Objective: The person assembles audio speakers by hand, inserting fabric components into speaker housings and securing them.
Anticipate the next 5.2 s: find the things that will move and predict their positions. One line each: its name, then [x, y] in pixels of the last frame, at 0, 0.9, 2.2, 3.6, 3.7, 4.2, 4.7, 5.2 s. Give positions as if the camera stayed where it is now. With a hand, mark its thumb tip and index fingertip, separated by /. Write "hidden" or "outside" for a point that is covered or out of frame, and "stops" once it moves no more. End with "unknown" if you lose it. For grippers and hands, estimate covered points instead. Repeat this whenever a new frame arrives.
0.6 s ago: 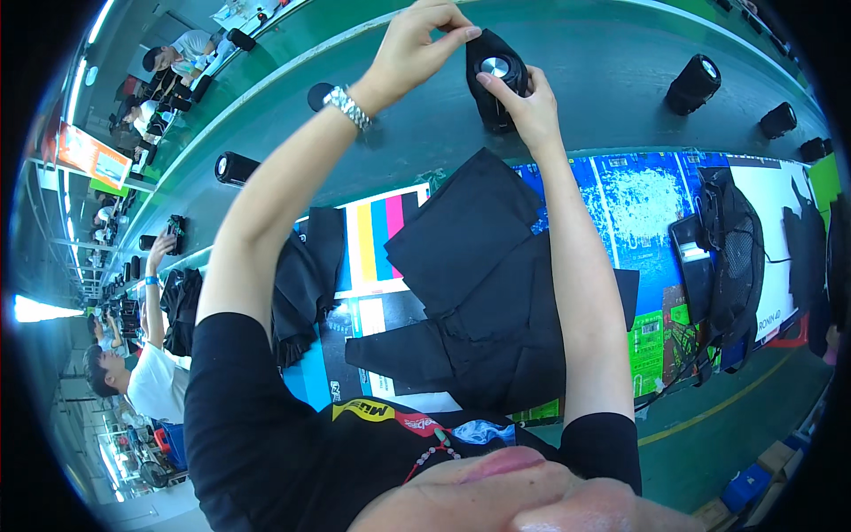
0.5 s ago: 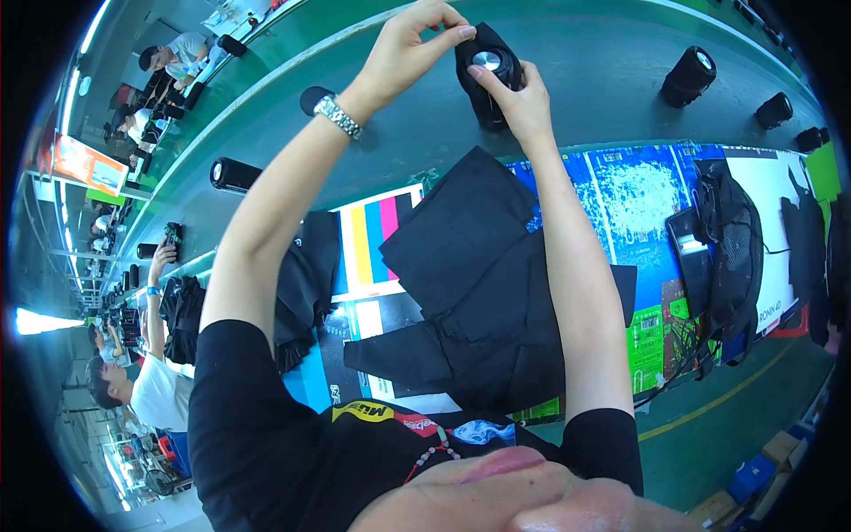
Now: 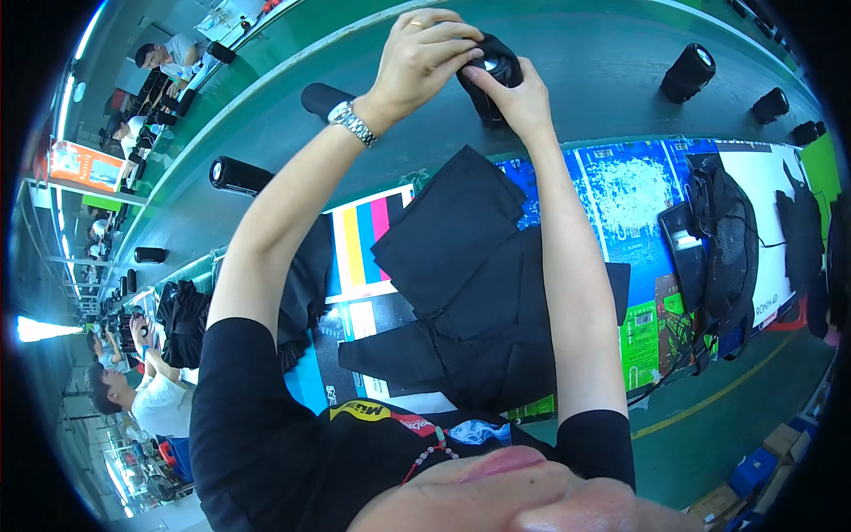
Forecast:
black fabric speaker sleeve: [497, 51] [320, 221] stops
black cylindrical speaker: [492, 90] [312, 226] stops
black fabric speaker sleeve: [445, 209] [445, 209] [463, 214] [364, 230] [367, 229] [370, 237] [334, 207] [350, 210]
left hand: [473, 49]/[475, 39] [388, 51]/[408, 34] [441, 267]/[425, 226] [342, 255]/[344, 253] [344, 254]/[345, 253] [344, 240]/[342, 235] [296, 228]/[285, 222] [312, 247]/[316, 228]
right hand: [469, 73]/[502, 68] [512, 43]/[487, 49] [499, 210]/[510, 190] [338, 259]/[343, 225] [343, 261]/[347, 226] [360, 236]/[356, 209] [349, 229]/[326, 206] [355, 220]/[352, 205]

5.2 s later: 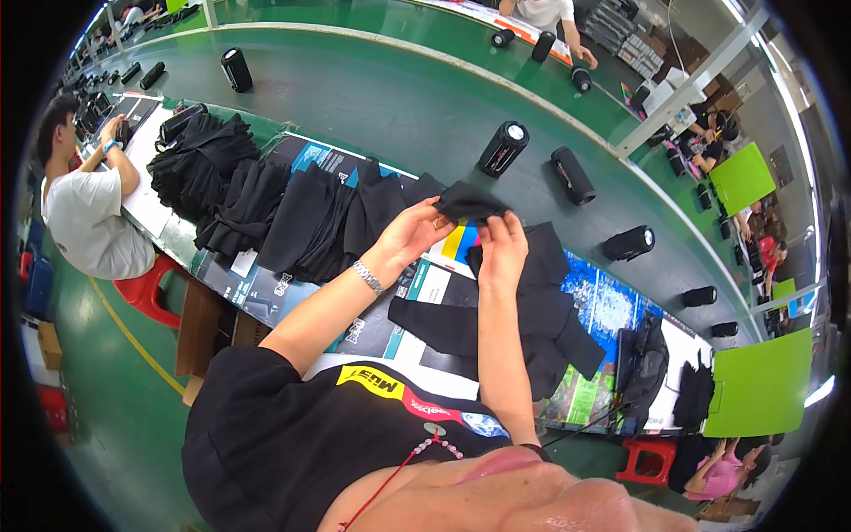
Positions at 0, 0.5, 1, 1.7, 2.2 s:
black fabric speaker sleeve: [469, 203] [476, 214] [473, 266] [482, 290] [552, 209]
left hand: [434, 204]/[445, 195] [438, 213]/[450, 213] [451, 233]/[462, 245] [484, 246]/[486, 254] [544, 175]/[547, 183]
right hand: [490, 215]/[495, 205] [496, 224]/[495, 215] [510, 256]/[499, 253] [504, 258]/[484, 271] [579, 200]/[574, 196]

